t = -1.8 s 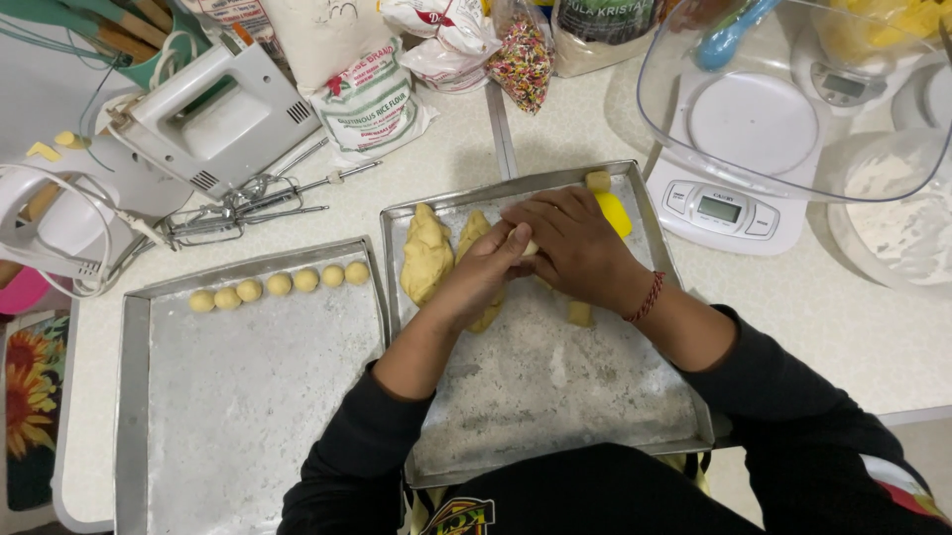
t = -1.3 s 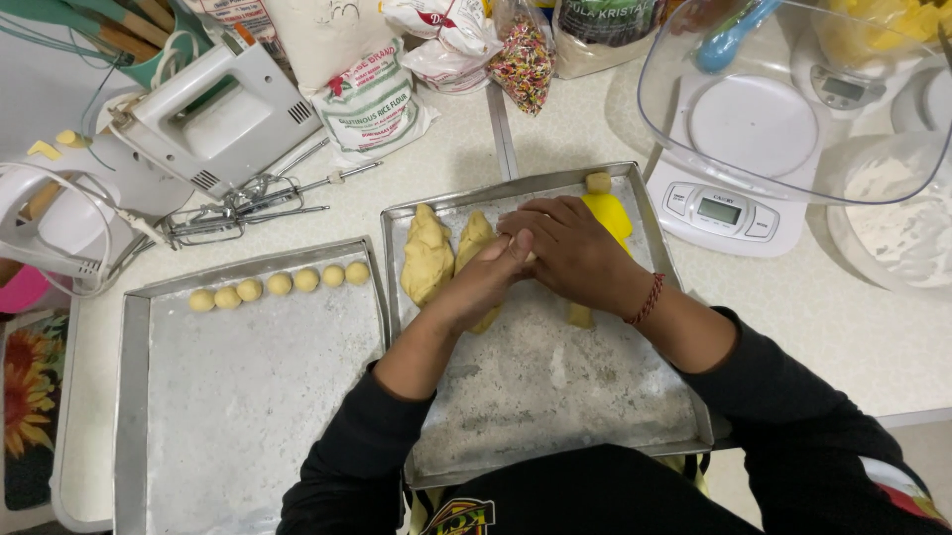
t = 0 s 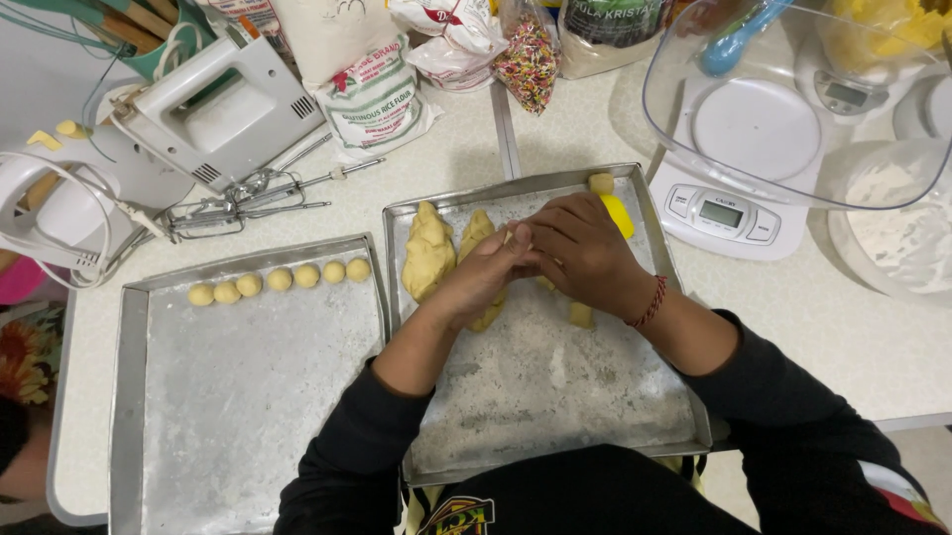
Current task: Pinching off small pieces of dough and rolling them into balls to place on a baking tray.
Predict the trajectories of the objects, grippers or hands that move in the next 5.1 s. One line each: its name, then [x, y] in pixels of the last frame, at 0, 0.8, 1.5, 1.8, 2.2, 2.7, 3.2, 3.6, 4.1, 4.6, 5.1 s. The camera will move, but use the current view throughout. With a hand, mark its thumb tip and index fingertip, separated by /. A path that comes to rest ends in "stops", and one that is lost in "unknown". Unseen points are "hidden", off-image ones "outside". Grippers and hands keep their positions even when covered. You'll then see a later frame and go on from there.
left hand: [527, 223]/[550, 226] [526, 222]/[547, 215] [511, 213]/[548, 220] [521, 220]/[548, 215] [500, 205]/[558, 215] [518, 217]/[561, 225] [517, 213]/[558, 217] [499, 202]/[562, 206] [514, 214]/[554, 224] [516, 216]/[534, 203] [476, 192]/[482, 246]
right hand: [516, 255]/[522, 232] [521, 249]/[517, 221] [513, 255]/[512, 217] [519, 254]/[518, 225] [511, 255]/[505, 216] [521, 251]/[517, 218] [517, 257]/[514, 219] [511, 263]/[514, 222] [513, 259]/[515, 223] [513, 256]/[517, 219] [518, 266]/[520, 229]

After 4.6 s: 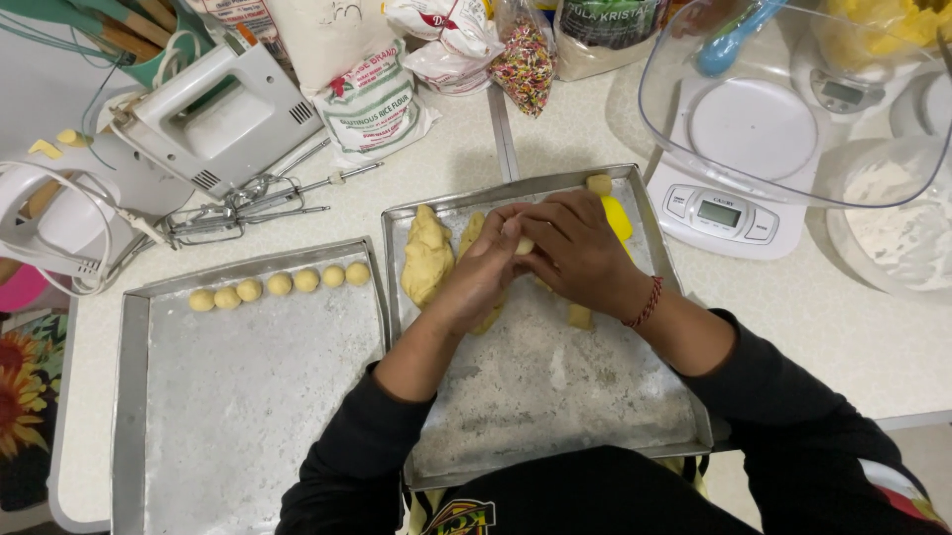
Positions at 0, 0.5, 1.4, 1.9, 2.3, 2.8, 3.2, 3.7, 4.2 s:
yellow dough ball: [524, 244] [509, 246] [483, 250] hidden hidden hidden hidden [480, 265] [142, 305]
left hand: [513, 218]/[531, 205] [473, 194]/[480, 248] [452, 190]/[517, 180] [463, 192]/[525, 150] [467, 208]/[525, 174] [427, 209]/[520, 173] [482, 217]/[537, 229] [476, 257]/[497, 251] [143, 315]/[135, 292]
right hand: [510, 258]/[514, 221] [515, 268]/[517, 231] [541, 241]/[530, 202] [476, 298]/[435, 212] [480, 342]/[445, 234] [492, 319]/[461, 219] [532, 242]/[532, 179] [556, 196]/[553, 146] [571, 232]/[560, 220]

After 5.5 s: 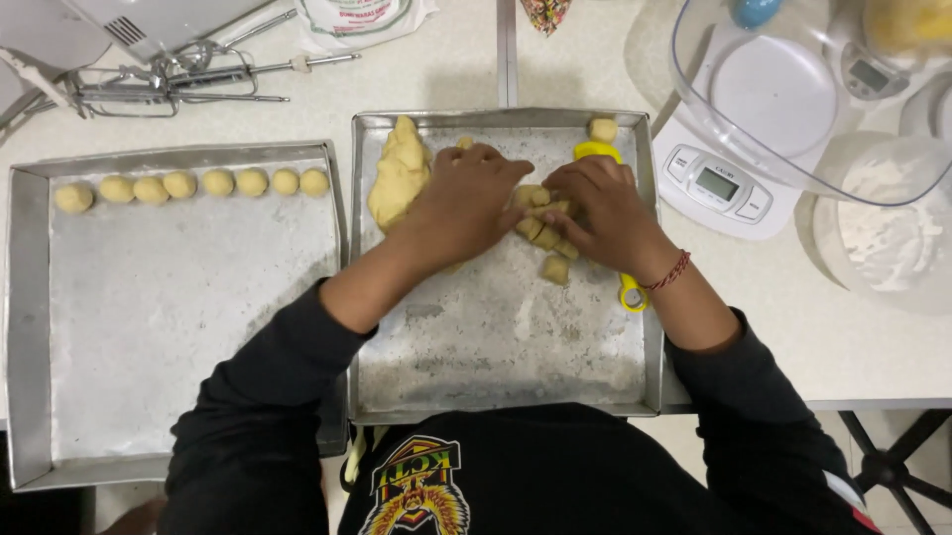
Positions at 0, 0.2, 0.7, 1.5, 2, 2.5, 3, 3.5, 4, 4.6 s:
yellow dough piece: [531, 195] [539, 195] [541, 204] [785, 76] [774, 106] [631, 156] [540, 201] [552, 210] [591, 173] [543, 190]
left hand: [518, 209]/[525, 166] [536, 212]/[526, 177] [539, 212]/[528, 193] [536, 236]/[536, 208] [539, 239]/[538, 198] [550, 192]/[548, 157] [549, 218]/[550, 172] [546, 210]/[539, 204] [525, 201]/[524, 190] [549, 203]/[540, 199]
right hand: [547, 214]/[548, 185] [543, 211]/[545, 185] [547, 220]/[542, 179] [771, 99]/[831, 65] [828, 106]/[801, 69] [621, 173]/[630, 124] [535, 212]/[535, 186] [535, 214]/[534, 196] [577, 184]/[577, 159] [537, 209]/[546, 181]

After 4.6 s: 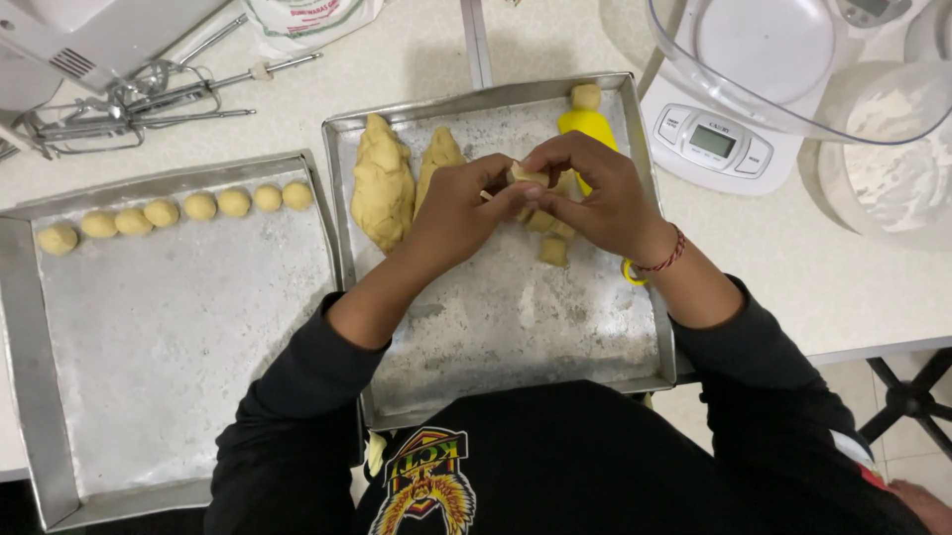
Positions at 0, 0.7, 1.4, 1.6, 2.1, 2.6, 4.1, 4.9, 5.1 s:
yellow dough piece: [527, 175] [528, 169] [526, 169] [522, 161] [513, 179] [523, 174] [519, 188] [501, 165] [491, 152]
left hand: [534, 189]/[524, 185] [525, 171]/[527, 157] [522, 175]/[534, 138] [509, 160]/[527, 132] [524, 179]/[529, 122] [521, 168]/[544, 156] [514, 161]/[547, 186] [492, 139]/[528, 153] [478, 125]/[515, 154]
right hand: [522, 196]/[528, 166] [536, 176]/[536, 158] [543, 164]/[538, 161] [526, 182]/[532, 144] [517, 203]/[524, 179] [531, 184]/[525, 162] [531, 194]/[527, 185] [501, 148]/[504, 153] [494, 164]/[498, 135]

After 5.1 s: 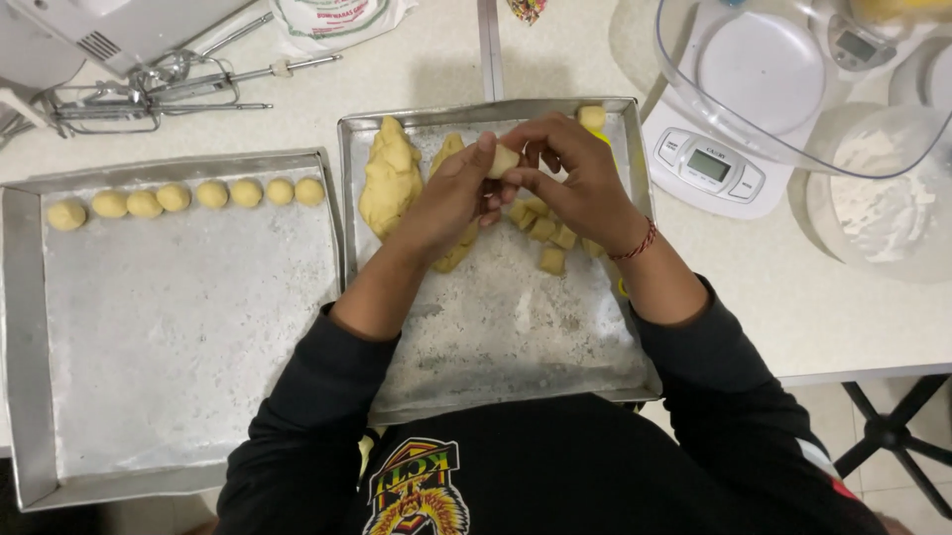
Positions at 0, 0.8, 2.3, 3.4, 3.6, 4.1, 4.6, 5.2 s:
yellow dough piece: [501, 160] [516, 190] [521, 152] [520, 157] [516, 161] [517, 154] stops
left hand: [491, 134]/[523, 164] [518, 154]/[536, 185] [518, 162]/[514, 136] [524, 174]/[514, 136] [526, 179]/[514, 138] [523, 174]/[508, 135] stops
right hand: [503, 172]/[509, 145] [525, 153]/[519, 167] [514, 155]/[539, 170] [535, 133]/[542, 171] [517, 146]/[539, 173] [550, 122]/[542, 167] [540, 136]/[547, 166] [548, 119]/[547, 162]

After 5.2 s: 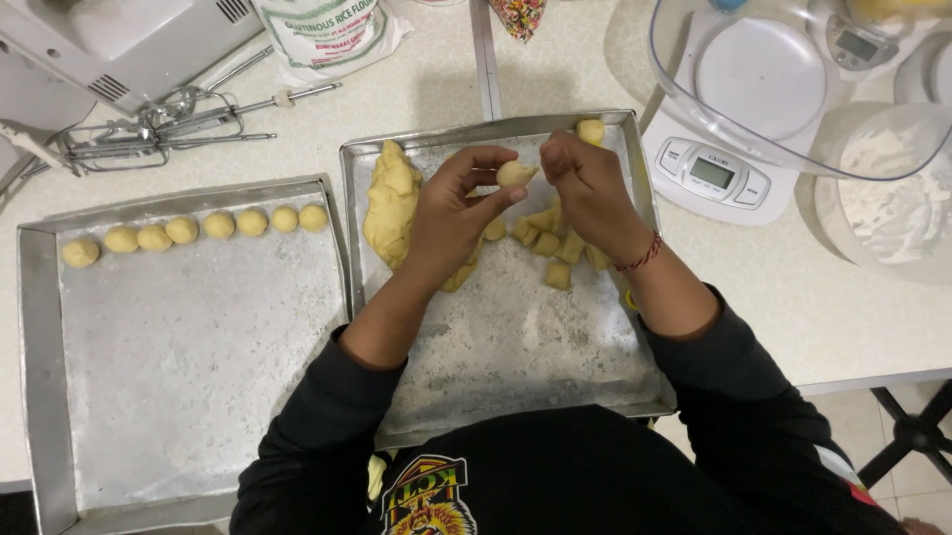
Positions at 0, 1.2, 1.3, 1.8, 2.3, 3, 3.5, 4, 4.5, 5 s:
yellow dough piece: [513, 175] [494, 178] [494, 182] [491, 186] [489, 155] [478, 167] [502, 181] [510, 186] [478, 230] hidden
left hand: [525, 190]/[513, 154] [507, 179]/[497, 147] [508, 183]/[488, 147] [506, 187]/[479, 150] [476, 158]/[494, 131] [479, 158]/[492, 146] [522, 182]/[540, 175] [492, 170]/[533, 161] [420, 144]/[527, 143] [458, 306]/[440, 211]
right hand: [548, 141]/[549, 182] [511, 182]/[506, 169] [514, 183]/[508, 176] [521, 178]/[516, 174] [502, 224]/[491, 220] [526, 158]/[514, 149] [500, 188]/[497, 159] [490, 200]/[493, 159] [477, 262]/[477, 199] [500, 271]/[463, 163]

